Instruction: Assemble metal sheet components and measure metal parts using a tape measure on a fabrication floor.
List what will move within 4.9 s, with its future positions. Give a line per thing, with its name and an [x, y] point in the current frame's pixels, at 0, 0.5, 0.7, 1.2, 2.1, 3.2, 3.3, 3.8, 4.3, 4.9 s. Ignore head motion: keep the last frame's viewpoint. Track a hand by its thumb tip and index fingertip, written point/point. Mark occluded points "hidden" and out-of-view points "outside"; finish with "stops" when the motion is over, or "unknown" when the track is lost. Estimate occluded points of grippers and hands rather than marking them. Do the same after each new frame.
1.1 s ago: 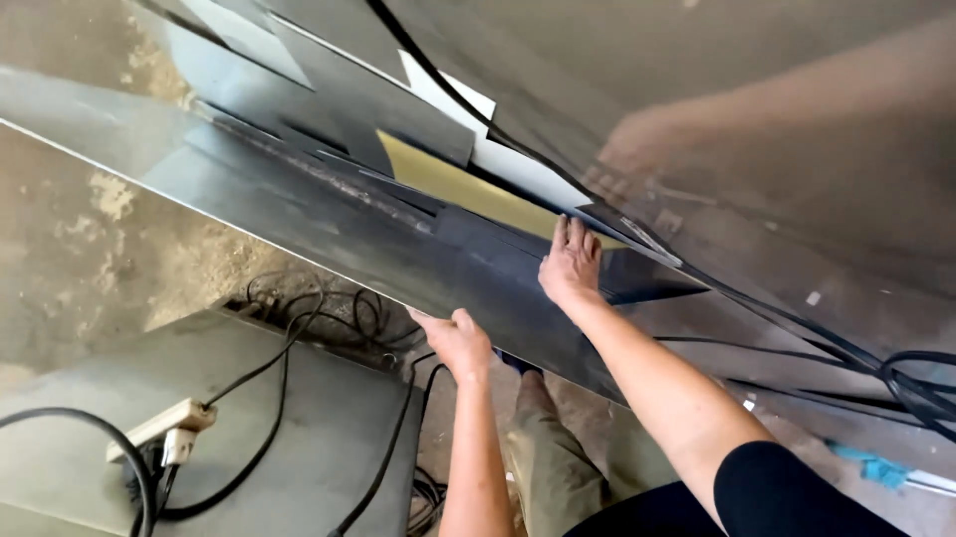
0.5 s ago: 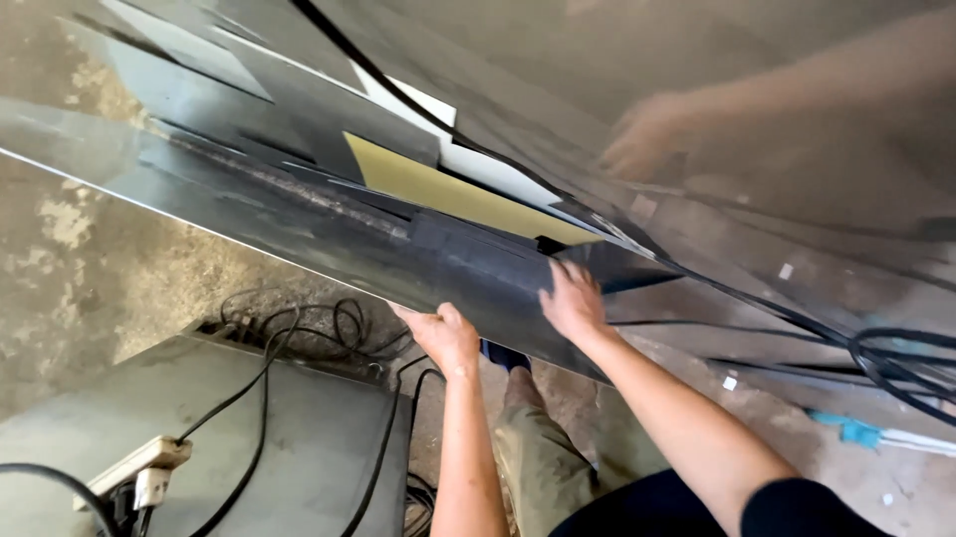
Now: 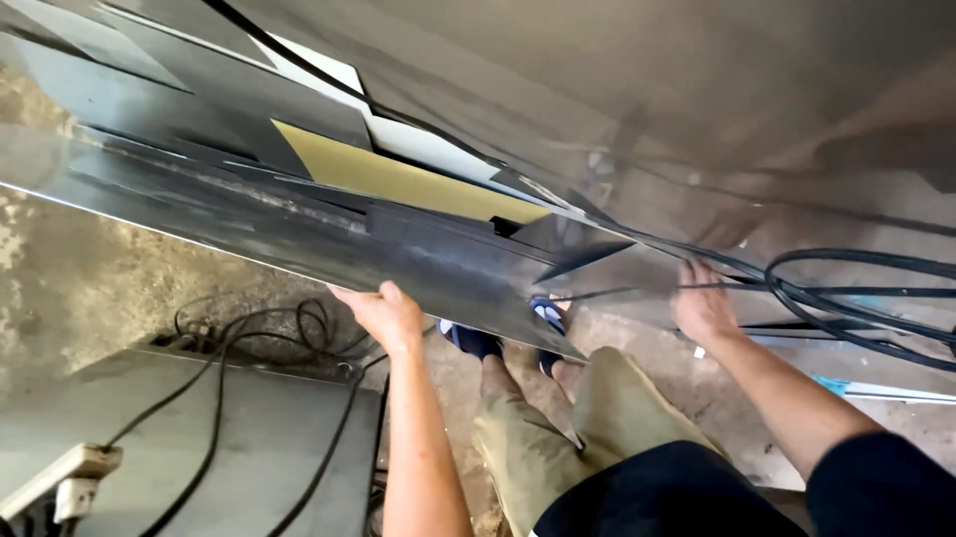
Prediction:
long gray metal sheet: [261, 242] [271, 244] [274, 243] [230, 249] [237, 260] [239, 257] [241, 258] [248, 261] [241, 249] [254, 234]
mirror-like steel sheet: [668, 306] [669, 324] [663, 329] [643, 323] [630, 333] [630, 329] [619, 323] [607, 300] [612, 308] [647, 331]
left hand: [384, 289]/[325, 277] [382, 289]/[325, 278] [381, 291]/[323, 276] [381, 291]/[321, 278] [380, 299]/[319, 294] [375, 312]/[316, 302] [377, 312]/[318, 303] [378, 312]/[317, 302] [379, 304]/[318, 297] [376, 276]/[312, 270]
right hand: [677, 304]/[689, 264] [645, 309]/[655, 278] [639, 311]/[648, 284] [643, 297]/[648, 287] [644, 306]/[650, 308] [594, 294]/[604, 295] [581, 283]/[587, 283] [607, 285]/[606, 252] [630, 292]/[632, 283] [713, 350]/[710, 357]

